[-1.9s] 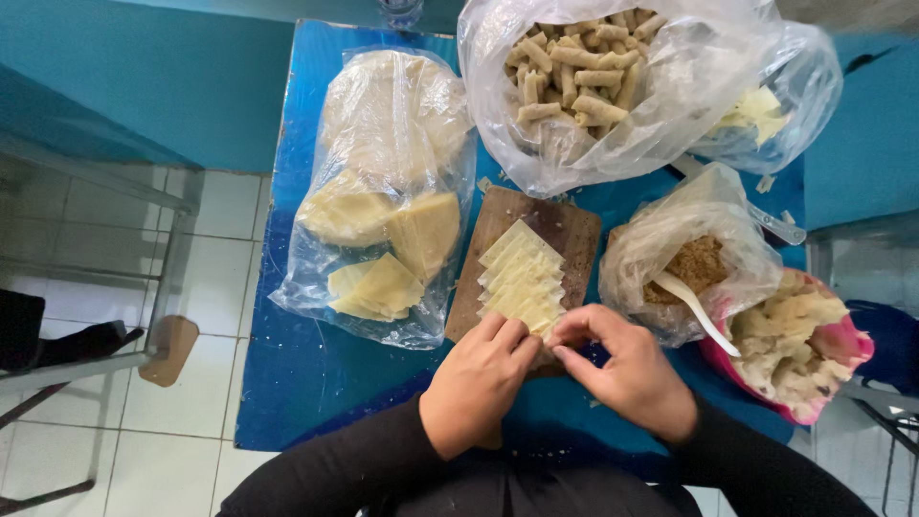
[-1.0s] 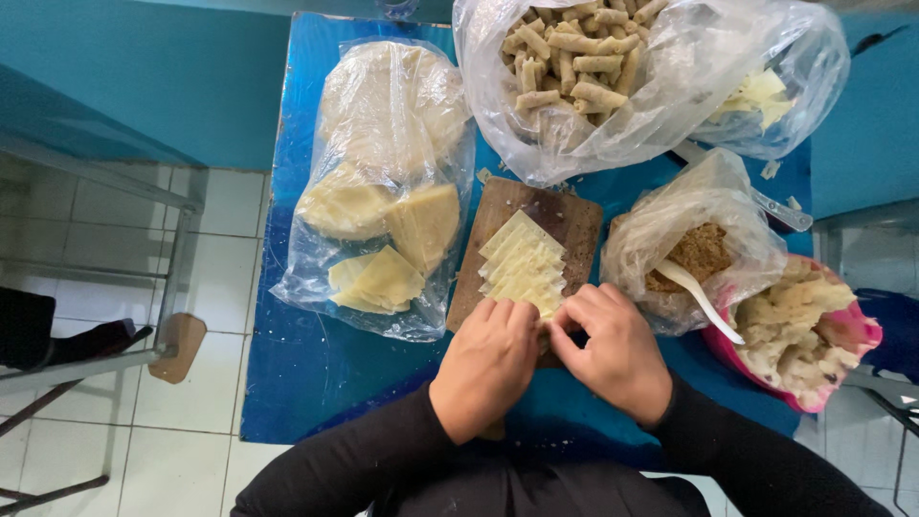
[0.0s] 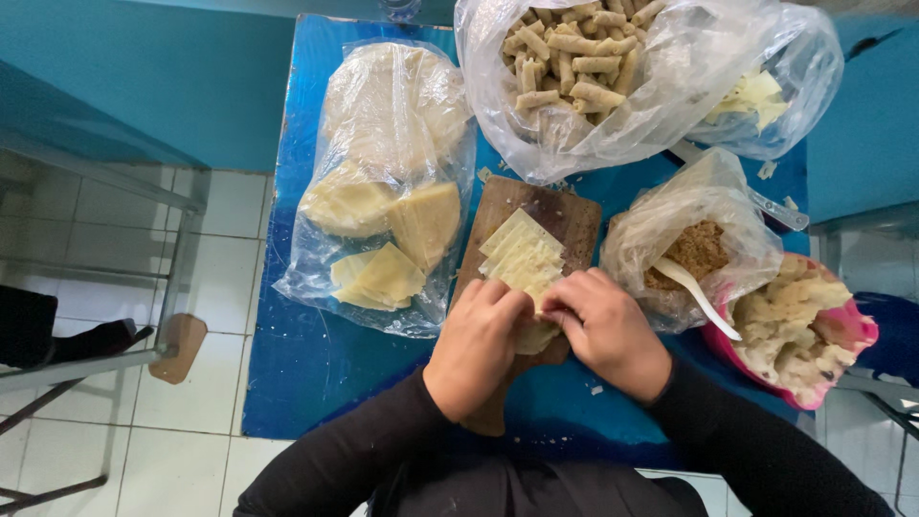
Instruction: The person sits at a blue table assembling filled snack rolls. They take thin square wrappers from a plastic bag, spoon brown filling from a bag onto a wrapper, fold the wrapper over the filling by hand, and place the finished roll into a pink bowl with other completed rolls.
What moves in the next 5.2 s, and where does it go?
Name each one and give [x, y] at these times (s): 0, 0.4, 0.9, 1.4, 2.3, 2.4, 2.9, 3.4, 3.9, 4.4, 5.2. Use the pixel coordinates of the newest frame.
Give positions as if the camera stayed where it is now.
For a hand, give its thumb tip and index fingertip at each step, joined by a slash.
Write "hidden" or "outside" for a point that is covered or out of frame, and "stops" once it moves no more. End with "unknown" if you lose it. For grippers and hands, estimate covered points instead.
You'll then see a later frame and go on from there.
white plastic spoon: [691, 289] [691, 289] [691, 289] [691, 289] [691, 289] [691, 289] [696, 277] [709, 259] [706, 256] [668, 300] [579, 317]
thin yellow snack roll wrapper: [538, 317] [535, 321] [530, 318] [527, 302] [584, 259] [600, 176] [537, 109] stops
left hand: [519, 323]/[526, 314] [518, 340]/[521, 323] [515, 331]/[517, 317] [504, 322]/[522, 293] [558, 279]/[564, 259] [578, 198]/[579, 180] [539, 265]/[522, 252] [496, 334]/[483, 324] [503, 325]/[505, 311] [510, 330]/[508, 312] [516, 338]/[527, 304]
right hand: [550, 313]/[548, 305] [550, 331]/[545, 319] [547, 331]/[550, 317] [552, 327]/[535, 300] [666, 312]/[693, 274] [692, 315]/[734, 271] [688, 291]/[691, 266] [729, 250]/[713, 246] [724, 245]/[712, 240] [731, 294]/[707, 290] [619, 314]/[602, 310]

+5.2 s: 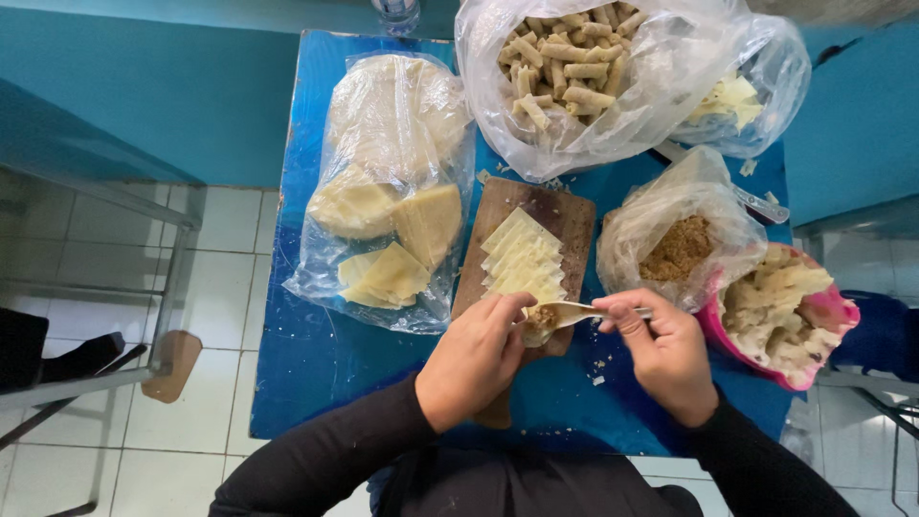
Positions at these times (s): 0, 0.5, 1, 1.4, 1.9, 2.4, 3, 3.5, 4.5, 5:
white plastic spoon: [577, 313] [712, 267] [719, 264] stops
thin yellow snack roll wrapper: [533, 327] [533, 327] [539, 323] [539, 323] [534, 324] [533, 315] [534, 309] [531, 312] [532, 305] [531, 305]
left hand: [518, 334]/[528, 300] [523, 330]/[531, 295] [520, 326]/[528, 290] [521, 331]/[531, 287] [525, 349]/[529, 324] [519, 320]/[516, 316] [509, 336]/[518, 322] [514, 315]/[521, 311] stops
right hand: [616, 308]/[599, 306] [738, 266]/[744, 273] [557, 327]/[569, 318] [558, 327]/[558, 312] [563, 347]/[542, 318] [541, 318]/[547, 312] [542, 324]/[538, 307] [539, 339]/[535, 310] [542, 304]/[546, 299] [545, 309]/[543, 299]

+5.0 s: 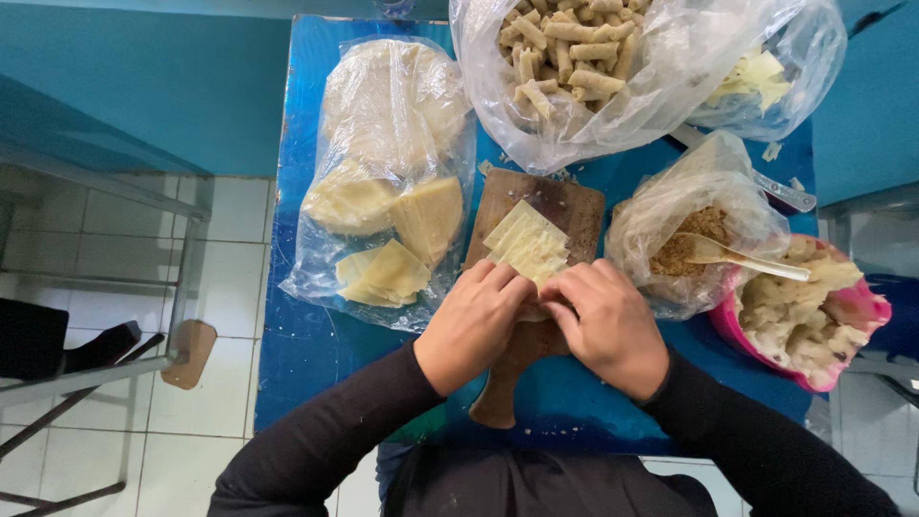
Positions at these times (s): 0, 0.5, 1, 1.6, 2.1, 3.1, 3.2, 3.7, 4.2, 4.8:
white plastic spoon: [738, 257] [738, 257] [738, 257] [738, 257] [725, 250] [617, 275] [591, 278] [558, 309] [585, 307] [713, 277]
thin yellow snack roll wrapper: [537, 302] [532, 296] [528, 276] [561, 297] [595, 84] hidden hidden hidden hidden hidden
left hand: [518, 313]/[527, 302] [516, 305]/[520, 296] [516, 298]/[522, 263] [552, 312]/[554, 289] [581, 114]/[587, 53] [504, 297]/[490, 283] [505, 298]/[489, 283] [507, 294]/[494, 287] [504, 295]/[493, 291] [527, 291]/[533, 263]
right hand: [552, 305]/[550, 294] [551, 299]/[548, 286] [561, 297]/[538, 266] [707, 279]/[718, 265] [738, 261]/[759, 238] [667, 273]/[654, 265] [626, 283]/[617, 273] [590, 346]/[567, 328] [626, 352]/[606, 336] [602, 323]/[610, 309]

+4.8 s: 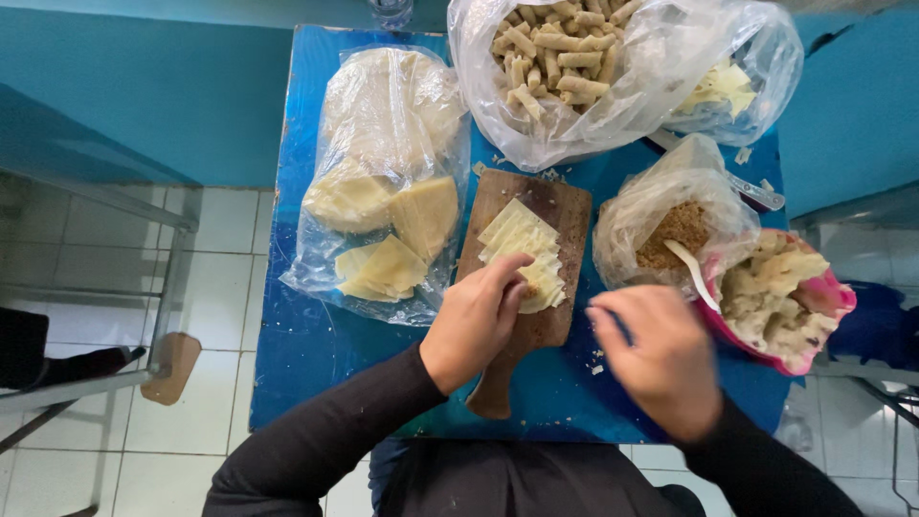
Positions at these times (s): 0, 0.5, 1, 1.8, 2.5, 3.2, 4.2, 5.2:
thin yellow snack roll wrapper: [534, 293] [533, 293] [529, 298] [530, 293] [525, 290] [524, 289] [523, 276] [501, 268]
left hand: [520, 287]/[525, 260] [522, 297]/[534, 259] [513, 317]/[524, 301] [511, 295]/[516, 294] [516, 290]/[510, 285] [500, 297]/[513, 287] [505, 294]/[514, 275] [502, 283]/[504, 260]
right hand: [591, 316]/[599, 302] [556, 304]/[560, 292] [554, 318]/[541, 294] [536, 312]/[542, 293] [535, 288]/[551, 287] [536, 286]/[540, 283] [539, 281]/[536, 273] [551, 248]/[538, 215]

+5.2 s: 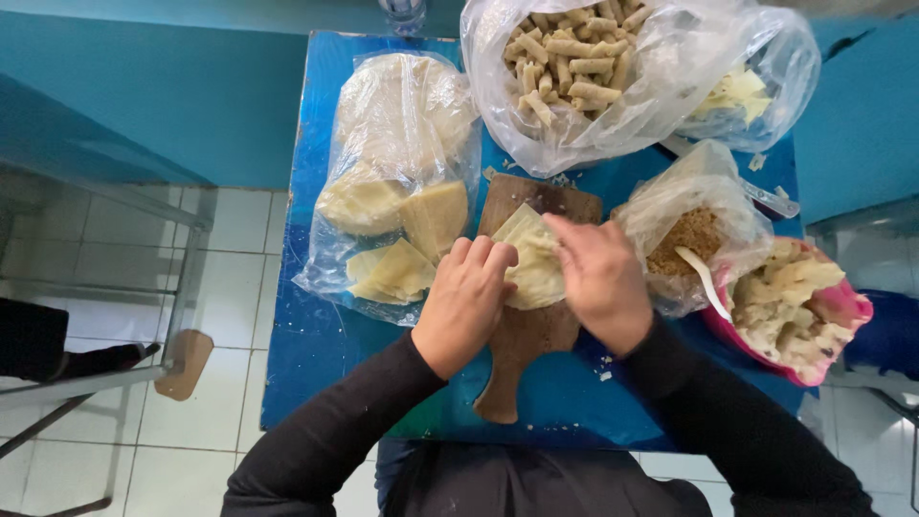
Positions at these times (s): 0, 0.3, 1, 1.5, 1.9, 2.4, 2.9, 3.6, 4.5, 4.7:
white plastic spoon: [705, 277] [705, 277] [705, 277] [720, 246] [715, 244] [648, 271] [558, 294] [687, 274] stops
thin yellow snack roll wrapper: [510, 273] [558, 274] [586, 305] [586, 98] [556, 62] stops
left hand: [511, 287]/[513, 265] [543, 300]/[557, 271] [573, 314]/[586, 298] [550, 117]/[566, 81] [551, 217]/[558, 185] [498, 288]/[488, 276] [500, 290]/[491, 282] [499, 293]/[500, 281] [520, 295]/[529, 277] [522, 296]/[528, 284]
right hand: [560, 253]/[548, 220] [573, 279]/[566, 249] [686, 326]/[700, 277] [730, 246]/[724, 237] [747, 236]/[731, 233] [698, 264]/[675, 259] [596, 328]/[566, 304] [641, 321]/[666, 276] [558, 292]/[560, 276] [548, 291]/[549, 276]

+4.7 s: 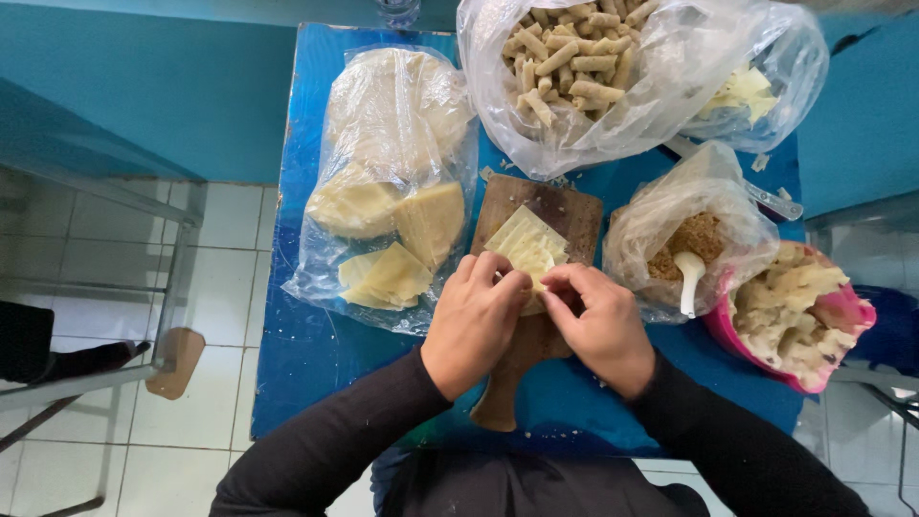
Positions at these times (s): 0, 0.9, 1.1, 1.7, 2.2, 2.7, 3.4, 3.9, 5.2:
left hand: [520, 300]/[525, 288] [499, 294]/[507, 276] [508, 317]/[527, 297] [523, 325]/[524, 301] [507, 318]/[525, 300] [505, 313]/[523, 296] [518, 287]/[517, 287] [509, 269]/[511, 272] [523, 282]/[518, 276]
right hand: [546, 294]/[547, 278] [541, 296]/[543, 286] [542, 296]/[545, 286] [550, 300]/[545, 287] [571, 316]/[535, 283] [553, 311]/[544, 287] [543, 286]/[542, 281] [557, 304]/[533, 281] [537, 280]/[550, 279]

